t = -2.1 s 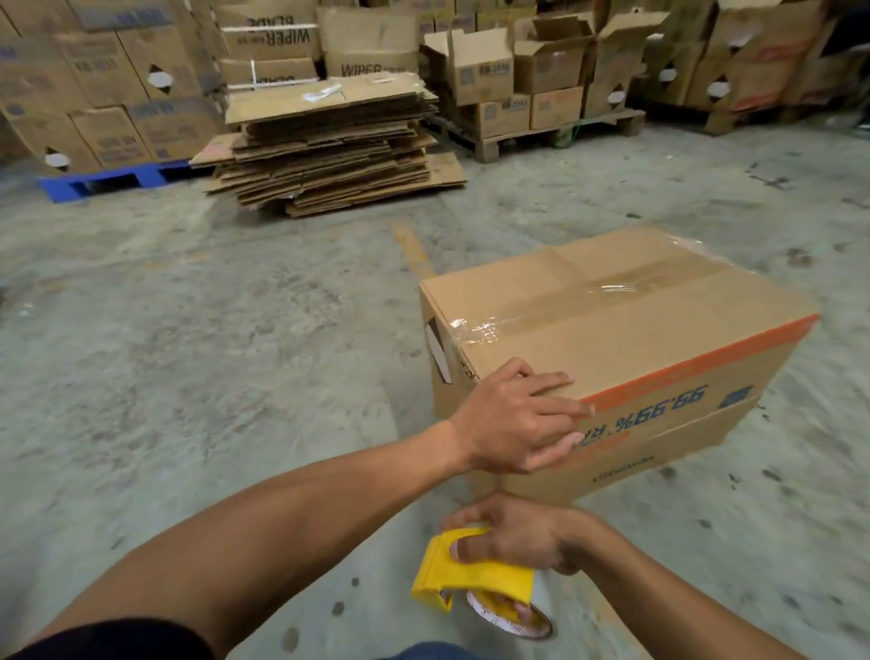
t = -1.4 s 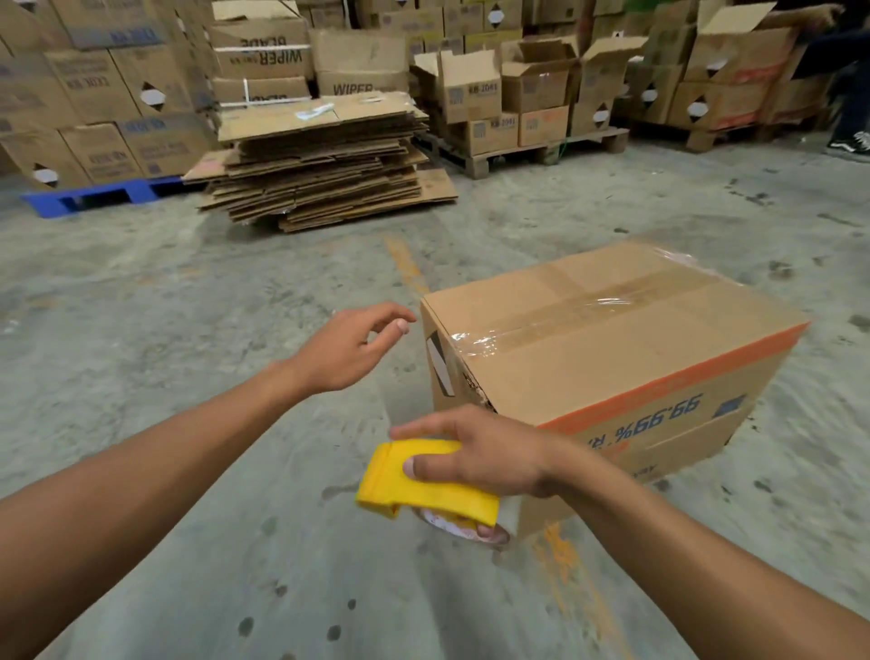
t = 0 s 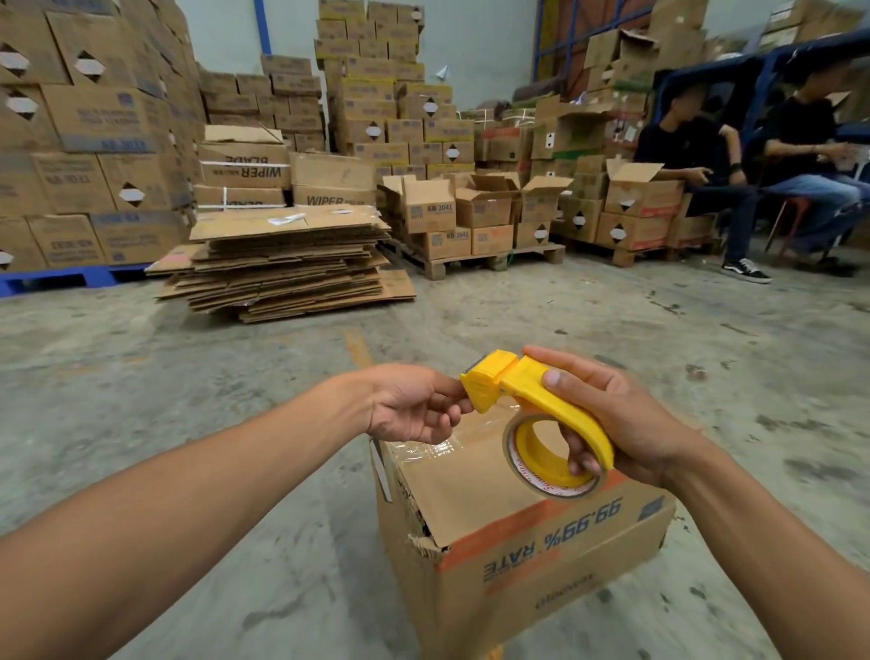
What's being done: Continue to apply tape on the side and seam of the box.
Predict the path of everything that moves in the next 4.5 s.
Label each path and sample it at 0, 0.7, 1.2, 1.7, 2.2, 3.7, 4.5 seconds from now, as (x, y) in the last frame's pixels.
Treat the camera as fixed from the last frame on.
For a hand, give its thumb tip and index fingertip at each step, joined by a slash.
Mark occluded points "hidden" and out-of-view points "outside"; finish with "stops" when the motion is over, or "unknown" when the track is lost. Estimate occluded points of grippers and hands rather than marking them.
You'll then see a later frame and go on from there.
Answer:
yellow tape dispenser: (537, 415) (443, 444) (418, 449) (420, 452) (422, 458) (470, 550) (479, 621)
left hand: (472, 399)/(469, 405) (387, 364)/(387, 370) (376, 386)/(378, 391) (370, 370)/(358, 360) (423, 400)/(432, 386) (429, 560)/(453, 469) (432, 533)/(460, 482)
right hand: (541, 377)/(518, 348) (430, 400)/(433, 385) (404, 409)/(412, 397) (406, 411)/(413, 403) (409, 413)/(412, 415) (458, 488)/(456, 472) (474, 559)/(475, 544)

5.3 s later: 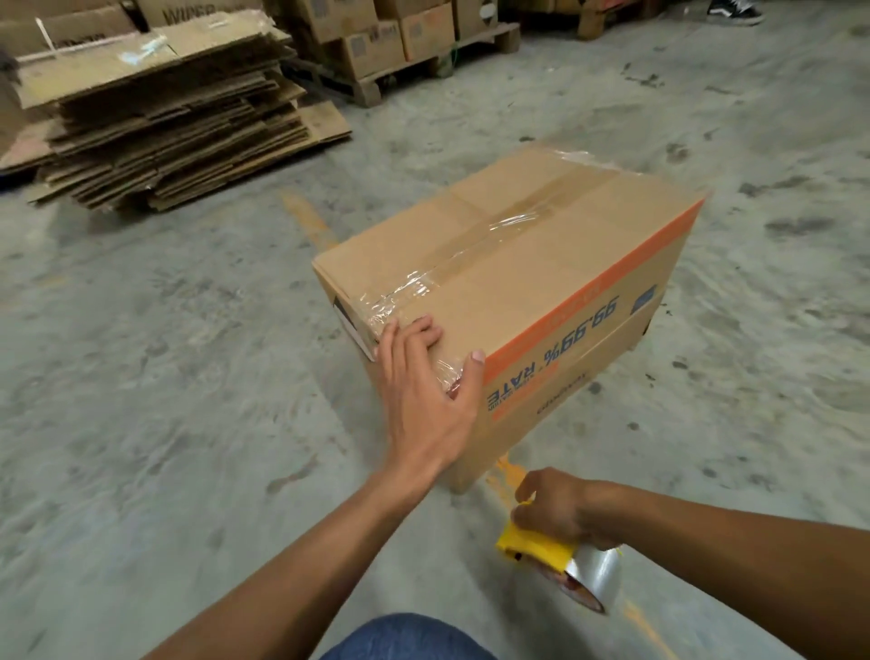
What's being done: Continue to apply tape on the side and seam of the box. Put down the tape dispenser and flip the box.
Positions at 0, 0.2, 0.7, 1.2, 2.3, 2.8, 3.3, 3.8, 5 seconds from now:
cardboard box with orange stripe: (514, 297) (510, 296) (511, 297) (506, 328) (382, 264) (317, 365) (310, 362) (310, 356) (276, 345)
yellow tape dispenser: (557, 558) (575, 558) (490, 556) (486, 572) (486, 572) (486, 572) (486, 572) hidden hidden
left hand: (470, 351)/(443, 333) (472, 357)/(447, 332) (429, 341)/(436, 317) (299, 358)/(312, 325) (208, 322)/(139, 289) (179, 492)/(73, 479) (113, 473)/(131, 459) (97, 391)/(111, 395) (157, 464)/(89, 454)
right hand: (513, 504)/(522, 500) (528, 522)/(522, 493) (527, 585)/(455, 528) (456, 542)/(461, 530) (508, 230)/(550, 175) (425, 375)/(461, 288) (420, 296)/(423, 287) (385, 249)/(397, 258) (396, 333)/(410, 260)

